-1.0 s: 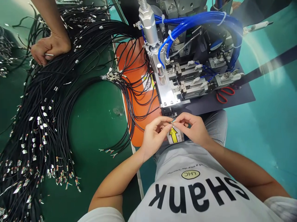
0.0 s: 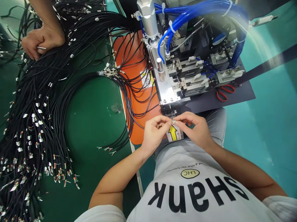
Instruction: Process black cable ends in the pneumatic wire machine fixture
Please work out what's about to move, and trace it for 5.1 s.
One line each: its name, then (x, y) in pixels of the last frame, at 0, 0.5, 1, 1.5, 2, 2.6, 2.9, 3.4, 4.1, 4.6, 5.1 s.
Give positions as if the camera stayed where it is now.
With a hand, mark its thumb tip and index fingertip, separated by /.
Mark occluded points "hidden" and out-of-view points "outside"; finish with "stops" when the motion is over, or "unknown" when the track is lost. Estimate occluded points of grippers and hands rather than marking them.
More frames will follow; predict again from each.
black cable with stripped end: (172, 121) (175, 119) (172, 110) stops
left hand: (173, 121)/(171, 124) (171, 124)/(173, 121) (165, 116)/(172, 112) stops
right hand: (176, 123)/(173, 121) (180, 116)/(180, 118) (176, 109)/(178, 111) (176, 109)/(178, 111) (176, 109)/(178, 111) (177, 109)/(178, 111) (176, 108)/(178, 112) (180, 111)/(179, 113) (178, 109)/(178, 110) (178, 108)/(179, 110) (182, 110)/(178, 109)

